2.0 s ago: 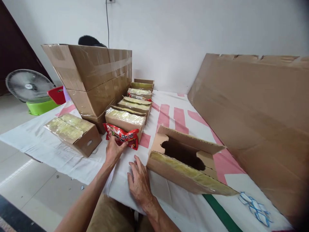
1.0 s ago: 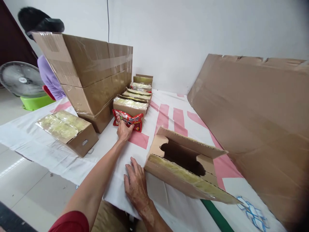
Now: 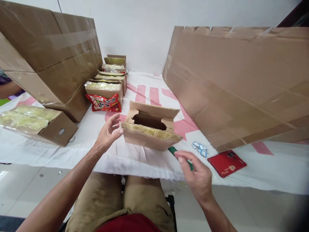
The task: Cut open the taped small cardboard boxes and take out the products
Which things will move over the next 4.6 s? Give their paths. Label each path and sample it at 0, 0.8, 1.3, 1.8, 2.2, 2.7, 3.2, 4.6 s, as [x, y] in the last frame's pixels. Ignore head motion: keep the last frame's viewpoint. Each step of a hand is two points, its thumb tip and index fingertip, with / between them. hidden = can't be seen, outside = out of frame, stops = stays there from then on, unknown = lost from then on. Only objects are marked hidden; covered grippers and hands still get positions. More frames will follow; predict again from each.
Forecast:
small taped cardboard box: [150, 128] [151, 131] [140, 128] [103, 111] [100, 108] [94, 109] stops
small taped cardboard box: [39, 125] [39, 125] [39, 125] [39, 125] [39, 125] [39, 125] [48, 125] [124, 142]
green utility knife: [180, 157] [180, 157] [180, 157] [180, 157] [180, 157] [180, 157] [180, 157] [161, 137]
left hand: [124, 128]/[120, 115] [131, 124]/[124, 117] [123, 138]/[118, 130] [102, 131]/[92, 125] [110, 128]/[103, 118] [15, 129]/[18, 126] [6, 125]/[11, 128] [104, 143]/[104, 130]
right hand: [177, 157]/[175, 153] [178, 122]/[169, 124] [152, 137]/[157, 121] [118, 122]/[124, 106] [115, 123]/[116, 113] [114, 133]/[113, 132] unknown

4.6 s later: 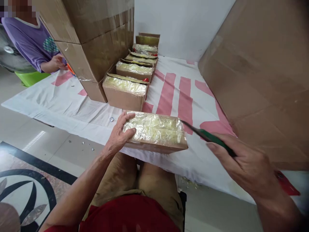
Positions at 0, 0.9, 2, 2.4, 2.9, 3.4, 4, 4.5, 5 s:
small taped cardboard box: [154, 132] [154, 134] [159, 137] [162, 138] [164, 139] [163, 139] [158, 138] [158, 136] [160, 135]
green utility knife: [209, 137] [163, 126] [191, 146] [201, 152] [215, 164] stops
left hand: [134, 129]/[134, 116] [133, 134]/[134, 115] [138, 133]/[135, 115] [139, 141]/[131, 127] [140, 143]/[130, 131] [139, 139]/[137, 133] [137, 134]/[137, 126] [138, 130]/[138, 124] [138, 129]/[136, 123]
right hand: [209, 142]/[203, 136] [163, 127]/[168, 128] unknown

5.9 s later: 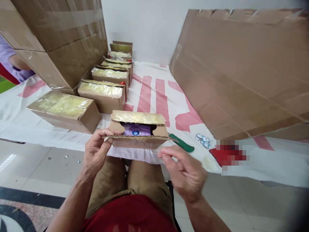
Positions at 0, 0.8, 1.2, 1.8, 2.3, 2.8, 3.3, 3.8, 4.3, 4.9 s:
small taped cardboard box: [139, 130] [137, 126] [131, 122] [133, 122] [139, 123] [145, 122] [151, 100] [147, 116] [150, 117] [160, 100]
purple tissue pack: [137, 130] [137, 130] [137, 130] [136, 122] [174, 90] [205, 94] [150, 133] [114, 143] [111, 139] [117, 138]
left hand: [112, 138]/[112, 135] [112, 145]/[114, 145] [111, 145]/[115, 143] [107, 141]/[111, 137] [115, 132]/[102, 120] [128, 119]/[114, 110] [107, 143]/[101, 118] [109, 147]/[96, 125] [107, 144]/[93, 127] [111, 141]/[100, 125]
right hand: [162, 153]/[157, 150] [151, 103]/[149, 103] [141, 123]/[137, 119] [142, 123]/[137, 110] [188, 92]/[181, 94] [225, 94]/[212, 98] [168, 119]/[161, 108] [142, 138]/[144, 111] [152, 125]/[147, 109] [129, 149]/[130, 116]

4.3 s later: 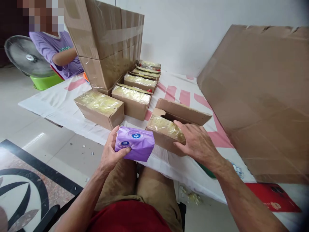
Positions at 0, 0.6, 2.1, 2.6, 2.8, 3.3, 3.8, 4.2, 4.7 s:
small taped cardboard box: [174, 129] [187, 114] [187, 114] [187, 114] [187, 114] [187, 114] [182, 118] [165, 137] [163, 136]
small taped cardboard box: [99, 108] [99, 108] [87, 105] [93, 108] [82, 110] [67, 107] stops
purple tissue pack: [135, 143] [140, 143] [125, 114] stops
left hand: [131, 147]/[119, 127] [135, 145]/[125, 127] [103, 119]/[108, 110] [72, 98]/[71, 97] [62, 102]/[56, 101] [66, 114]/[35, 96] [129, 141]/[131, 128] [151, 148]/[155, 138] [147, 146]/[143, 127]
right hand: [176, 139]/[173, 121] [149, 157]/[155, 125] [132, 119]/[135, 113] [102, 132]/[107, 117] [92, 130]/[99, 115] [131, 129]/[128, 116] [185, 129]/[185, 119] [180, 136]/[182, 121] [179, 147]/[181, 129]

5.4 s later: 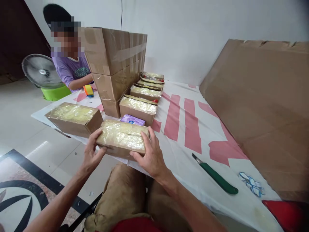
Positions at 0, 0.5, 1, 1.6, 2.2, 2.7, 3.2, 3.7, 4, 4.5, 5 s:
small taped cardboard box: [123, 139] [129, 138] [141, 113] [149, 114] [141, 108] stops
small taped cardboard box: [74, 119] [74, 119] [74, 119] [74, 119] [74, 119] [74, 119] [90, 125] [163, 151] [166, 152] [165, 151] [157, 151]
green utility knife: [216, 175] [216, 175] [216, 175] [216, 175] [216, 175] [216, 175] [216, 175] [216, 175] [208, 170] [224, 159] [156, 139]
left hand: [105, 146]/[101, 132] [118, 147]/[111, 141] [133, 120]/[126, 117] [131, 130]/[123, 119] [133, 120]/[127, 108] [85, 125]/[79, 114] [65, 121]/[69, 123] [142, 148]/[138, 146] [140, 147]/[137, 137] [144, 146]/[146, 132] [143, 147]/[144, 130]

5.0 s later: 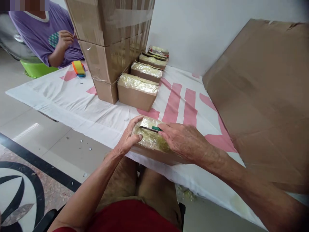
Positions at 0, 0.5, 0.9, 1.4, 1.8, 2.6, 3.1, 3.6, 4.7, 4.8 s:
small taped cardboard box: [154, 142] [158, 141] [159, 141] [163, 142] [167, 144] [164, 146] [159, 147] [155, 145] [162, 143] [160, 143]
green utility knife: [154, 129] [166, 135] [229, 156] [203, 158] [215, 177] stops
left hand: [140, 136]/[142, 118] [138, 137]/[140, 120] [136, 136]/[137, 119] [139, 142]/[132, 132] [140, 143]/[134, 139] [135, 137]/[134, 132] [136, 132]/[135, 128] [136, 133]/[133, 130] [136, 131]/[134, 125] [135, 132]/[134, 125]
right hand: [163, 132]/[161, 134] [178, 140]/[180, 146] [225, 150]/[225, 149] [204, 154]/[198, 148] [201, 160]/[207, 163] [199, 156]/[199, 152] [172, 145]/[171, 139] [169, 144]/[162, 144] [151, 146]/[148, 147] [151, 145]/[149, 149]

